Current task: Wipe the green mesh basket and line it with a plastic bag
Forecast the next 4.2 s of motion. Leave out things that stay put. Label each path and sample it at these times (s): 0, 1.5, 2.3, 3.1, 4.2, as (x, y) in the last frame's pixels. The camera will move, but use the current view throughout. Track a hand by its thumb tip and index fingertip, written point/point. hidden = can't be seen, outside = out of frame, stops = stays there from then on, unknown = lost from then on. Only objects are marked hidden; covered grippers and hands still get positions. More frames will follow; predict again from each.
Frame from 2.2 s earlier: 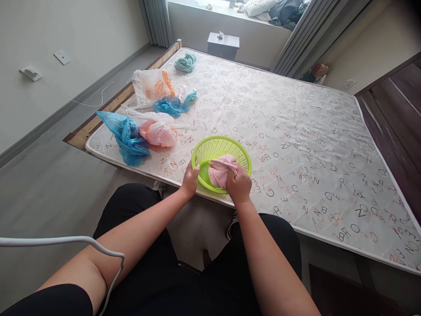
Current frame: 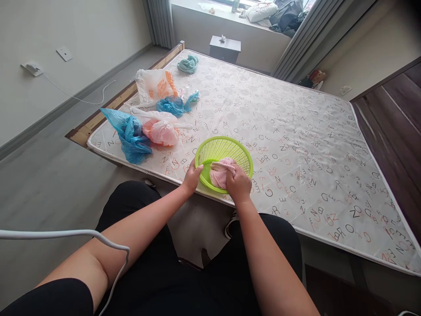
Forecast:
green mesh basket: (224, 164) (224, 164) (223, 164) (221, 162) (229, 180)
left hand: (203, 165)/(204, 157) (202, 165)/(204, 157) (202, 165)/(203, 156) (201, 163)/(201, 156) (211, 172)/(213, 160)

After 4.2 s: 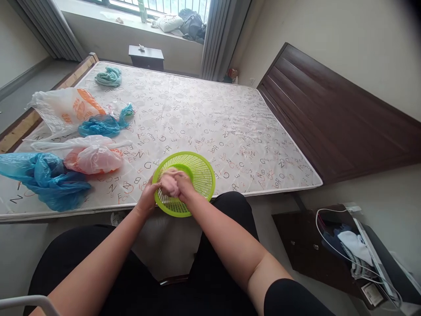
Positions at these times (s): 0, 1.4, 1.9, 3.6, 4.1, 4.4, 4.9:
green mesh basket: (184, 183) (173, 183) (172, 183) (181, 174) (170, 180) (181, 170) (177, 175)
pink cloth: (170, 183) (176, 178) (162, 195) hidden (166, 185) (165, 183) (164, 179)
left hand: (164, 183)/(163, 170) (161, 187)/(163, 175) (150, 183)/(150, 171) (165, 184)/(162, 174) (137, 173)/(141, 167) (168, 187)/(161, 176) (149, 178)/(150, 165)
right hand: (176, 171)/(174, 168) (178, 165)/(178, 173) (158, 192)/(158, 192) unknown

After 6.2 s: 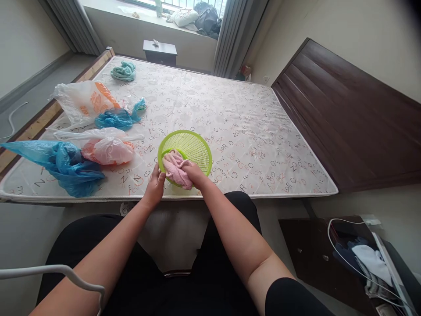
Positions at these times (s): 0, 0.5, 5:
green mesh basket: (185, 158) (179, 152) (183, 156)
pink cloth: (176, 169) (183, 159) (132, 194)
white plastic bag with pinkish-red contents: (109, 147) (109, 147) (136, 225)
right hand: (179, 165)/(176, 163) (189, 159)/(187, 155) (166, 213)/(161, 201)

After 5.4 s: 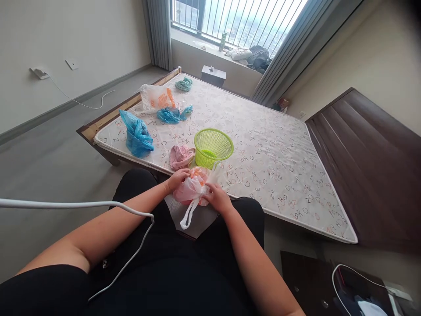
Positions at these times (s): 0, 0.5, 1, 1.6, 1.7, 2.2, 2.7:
white plastic bag with pinkish-red contents: (193, 187) (199, 189) (197, 187) (195, 196) (198, 192) (195, 190) (192, 187)
left hand: (191, 176)/(189, 178) (200, 192)/(208, 184) (182, 169)/(185, 168) (191, 176)/(194, 177) (186, 168)/(188, 170) (193, 169)/(191, 173) (193, 169)/(192, 175)
right hand: (204, 196)/(205, 184) (208, 190)/(208, 189) (217, 189)/(218, 178) (210, 185)/(210, 185) (218, 182)/(219, 183) (216, 181)/(215, 172) (209, 185)/(205, 180)

